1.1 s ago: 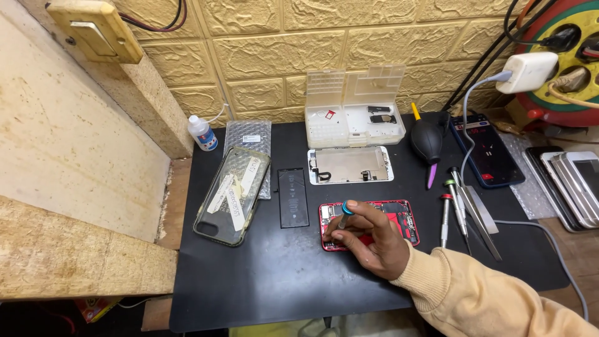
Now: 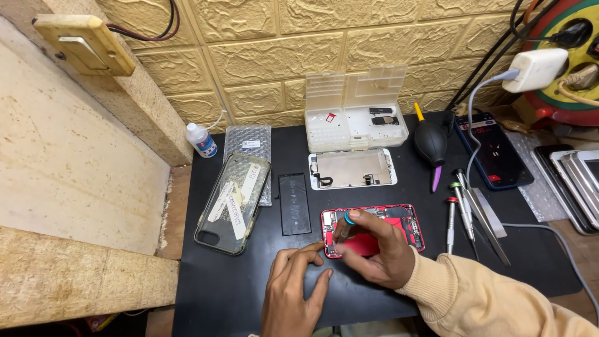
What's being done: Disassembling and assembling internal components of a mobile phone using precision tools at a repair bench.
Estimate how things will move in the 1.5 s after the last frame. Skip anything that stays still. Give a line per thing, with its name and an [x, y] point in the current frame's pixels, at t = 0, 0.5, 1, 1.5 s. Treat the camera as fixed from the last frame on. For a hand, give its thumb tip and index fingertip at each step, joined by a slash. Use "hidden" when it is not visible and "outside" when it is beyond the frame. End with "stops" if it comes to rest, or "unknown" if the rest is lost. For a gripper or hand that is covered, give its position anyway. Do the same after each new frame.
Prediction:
precision screwdriver with blue cap: [344, 229] [345, 229] [347, 225] [384, 171]
right hand: [339, 246]/[351, 214] [339, 245]/[350, 212] [340, 244]/[354, 210] [374, 187]/[389, 149]

